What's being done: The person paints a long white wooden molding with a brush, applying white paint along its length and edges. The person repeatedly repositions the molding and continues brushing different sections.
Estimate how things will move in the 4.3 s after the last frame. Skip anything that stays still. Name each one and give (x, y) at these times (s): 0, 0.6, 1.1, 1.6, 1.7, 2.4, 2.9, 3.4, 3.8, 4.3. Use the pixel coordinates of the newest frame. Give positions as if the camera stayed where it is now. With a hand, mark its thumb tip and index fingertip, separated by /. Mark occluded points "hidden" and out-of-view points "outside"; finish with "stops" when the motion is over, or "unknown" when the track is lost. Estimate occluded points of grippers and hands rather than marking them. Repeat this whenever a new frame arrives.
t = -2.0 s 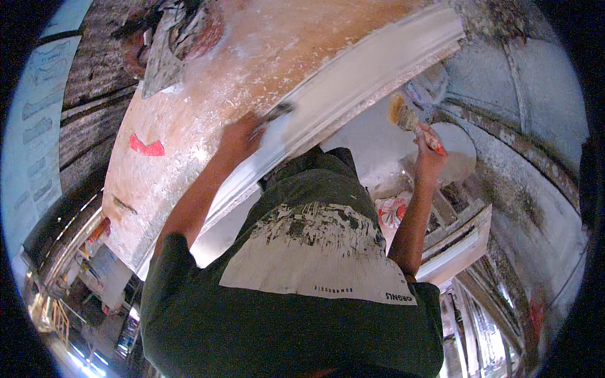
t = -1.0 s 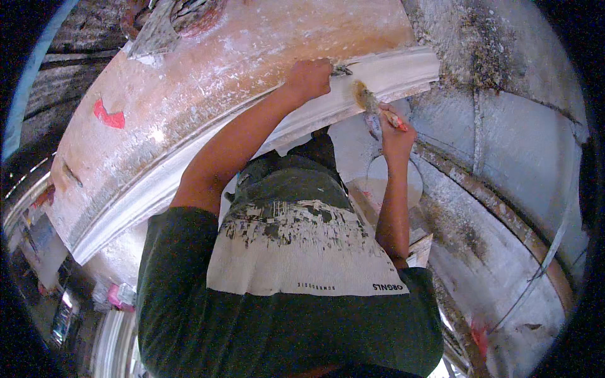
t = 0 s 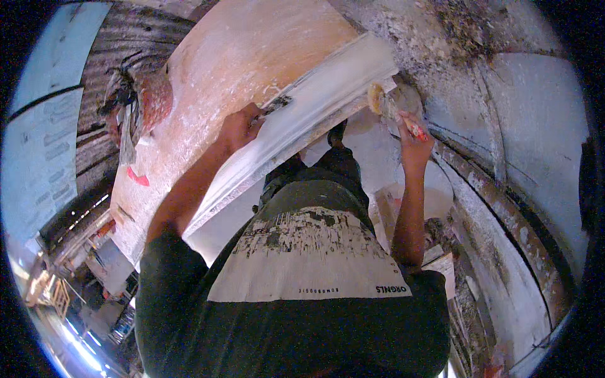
paintbrush with red-tipped handle: (395, 112) (397, 109) (410, 120) (415, 95) (414, 89) (383, 38) (329, 106) (359, 121) (400, 104) (388, 97)
metal putty scraper: (272, 107) (289, 92) (343, 49) (338, 52) (370, 32) (192, 166) (203, 179) (251, 127) (304, 78) (356, 39)
left hand: (265, 116)/(264, 108) (286, 98)/(285, 90) (331, 60)/(325, 55) (329, 67)/(324, 59) (358, 45)/(355, 38) (197, 174)/(199, 172) (205, 188)/(203, 182) (249, 140)/(245, 131) (301, 90)/(295, 82) (355, 49)/(348, 47)
right hand: (398, 122)/(402, 115) (402, 120)/(404, 113) (416, 132)/(418, 125) (421, 109)/(423, 101) (418, 101)/(420, 91) (388, 48)/(389, 45) (333, 107)/(336, 99) (364, 129)/(368, 121) (404, 115)/(406, 105) (391, 109)/(394, 100)

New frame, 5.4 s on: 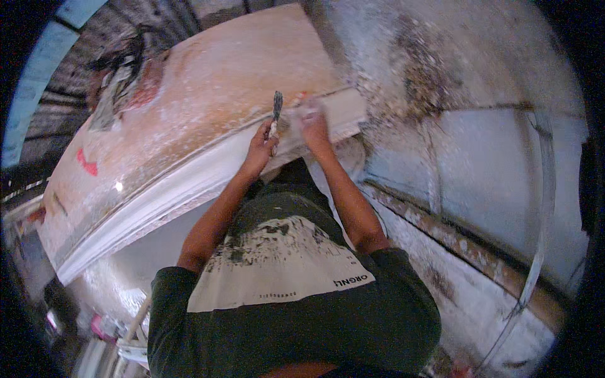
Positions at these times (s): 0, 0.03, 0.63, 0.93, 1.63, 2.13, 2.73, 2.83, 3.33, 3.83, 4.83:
paintbrush with red-tipped handle: (301, 102) (297, 104) (274, 113) (274, 115) (276, 113) (275, 115) (276, 115) (278, 112) (275, 119) (228, 147) (112, 265)
metal putty scraper: (275, 113) (283, 112) (376, 131) (380, 128) (377, 117) (375, 109) (375, 113) (367, 104) (357, 92) (250, 143) (106, 278)
left hand: (277, 139)/(275, 125) (284, 139)/(281, 123) (308, 134)/(295, 105) (308, 136)/(294, 106) (309, 136)/(296, 105) (307, 136)/(294, 106) (310, 138)/(296, 106) (311, 136)/(298, 103) (303, 128)/(295, 108) (228, 142)/(228, 141) (104, 275)/(106, 267)
right hand: (292, 117)/(304, 103) (289, 121)/(300, 107) (381, 139)/(382, 135) (383, 132)/(384, 130) (378, 118)/(381, 117) (381, 117)/(382, 116) (380, 112)/(381, 111) (368, 107)/(370, 105) (363, 97)/(365, 93) (253, 149)/(245, 136) (111, 267)/(109, 261)

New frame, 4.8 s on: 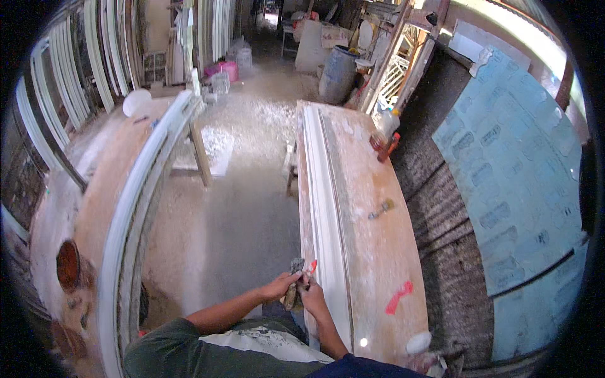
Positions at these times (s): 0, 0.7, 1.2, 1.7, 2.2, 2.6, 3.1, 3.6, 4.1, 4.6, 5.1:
paintbrush with red-tipped handle: (301, 282) (304, 167) (310, 135) (338, 118) (345, 141) (345, 130) (331, 136) (301, 107) (288, 148) (274, 145) (288, 145)
metal putty scraper: (296, 268) (250, 164) (267, 127) (299, 135) (303, 127) (299, 120) (300, 122) (304, 95) (301, 108) (302, 109) (304, 135)
left hand: (303, 274)/(307, 284) (245, 171)/(250, 165) (267, 129)/(267, 132) (300, 140)/(298, 136) (304, 133)/(301, 128) (302, 124)/(301, 123) (299, 125)/(300, 127) (297, 94)/(301, 96) (299, 106)/(302, 109) (301, 107)/(304, 111) (303, 130)/(306, 135)
right hand: (301, 283)/(305, 276) (302, 166)/(305, 168) (310, 133)/(311, 133) (341, 117)/(342, 119) (348, 140)/(350, 144) (348, 129)/(350, 132) (334, 135)/(336, 138) (298, 106)/(300, 109) (289, 146)/(289, 151) (274, 143)/(273, 149) (288, 143)/(289, 147)

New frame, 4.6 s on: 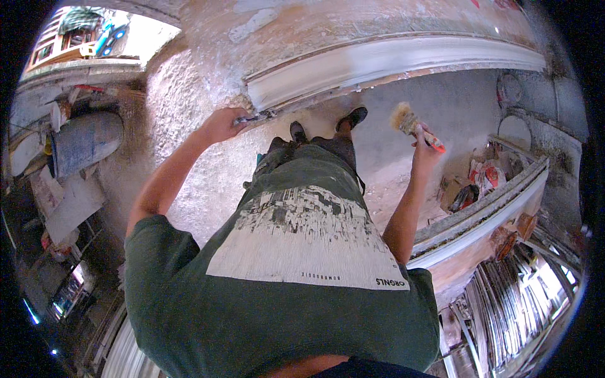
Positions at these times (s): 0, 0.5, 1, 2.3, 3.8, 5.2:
paintbrush with red-tipped handle: (417, 128) (404, 106) (411, 109) (439, 121) (455, 140) (510, 63)
metal putty scraper: (251, 118) (324, 88) (361, 77) (357, 77) (384, 72) (409, 64)
left hand: (250, 121)/(252, 114) (317, 94)/(314, 88) (352, 82)/(350, 75) (353, 86)/(348, 79) (380, 75)/(377, 69) (409, 72)/(405, 68)
right hand: (419, 128)/(421, 126) (404, 108)/(406, 103) (412, 108)/(413, 106) (441, 124)/(441, 121) (457, 140)/(456, 140) (510, 63)/(511, 60)

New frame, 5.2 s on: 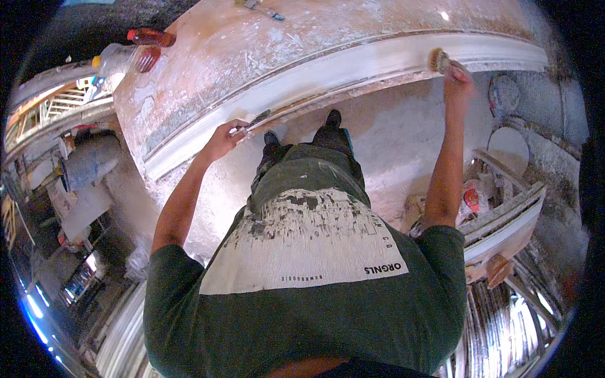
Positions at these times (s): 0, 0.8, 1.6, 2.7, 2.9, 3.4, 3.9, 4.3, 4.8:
paintbrush with red-tipped handle: (447, 66) (369, 117) (169, 141) (212, 109) (234, 93) (236, 131) (327, 138) (378, 147) (452, 135)
metal putty scraper: (251, 122) (340, 83) (166, 182) (172, 204) (168, 206) (165, 180) (224, 141) (330, 90) (395, 71)
left hand: (246, 134)/(248, 127) (334, 99)/(334, 89) (174, 190)/(177, 189) (178, 212)/(180, 211) (174, 212)/(176, 210) (168, 184)/(166, 177) (216, 149)/(220, 139) (317, 99)/(319, 92) (382, 77)/(381, 69)
right hand: (445, 66)/(449, 62) (372, 120)/(372, 116) (168, 138)/(170, 132) (214, 105)/(217, 102) (237, 96)/(236, 89) (242, 137)/(240, 126) (331, 145)/(338, 140) (383, 154)/(389, 151) (456, 141)/(459, 140)

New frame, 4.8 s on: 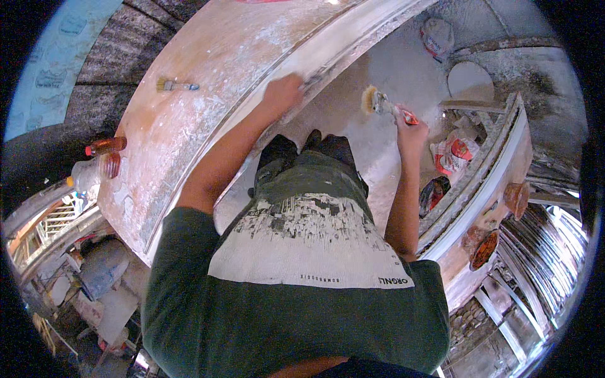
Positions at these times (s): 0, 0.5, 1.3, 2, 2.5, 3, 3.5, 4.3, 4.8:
paintbrush with red-tipped handle: (389, 108) (391, 101) (406, 52) (432, 59) (401, 70) (371, 74) (387, 75) (390, 71) (407, 79)
metal putty scraper: (310, 81) (356, 41) (354, 48) (373, 27) (291, 102) (339, 54) (292, 99) (309, 81) (317, 74)
left hand: (300, 93)/(298, 86) (349, 50)/(344, 45) (346, 57)/(345, 51) (372, 30)/(365, 26) (294, 102)/(290, 96) (338, 72)/(333, 72) (293, 110)/(289, 106) (307, 95)/(301, 90) (320, 81)/(310, 79)
right hand: (395, 111)/(399, 108) (399, 103)/(401, 102) (413, 52)/(414, 51) (439, 60)/(439, 60) (410, 69)/(409, 67) (378, 73)/(378, 70) (393, 73)/(393, 70) (396, 68)/(395, 65) (411, 78)/(410, 75)

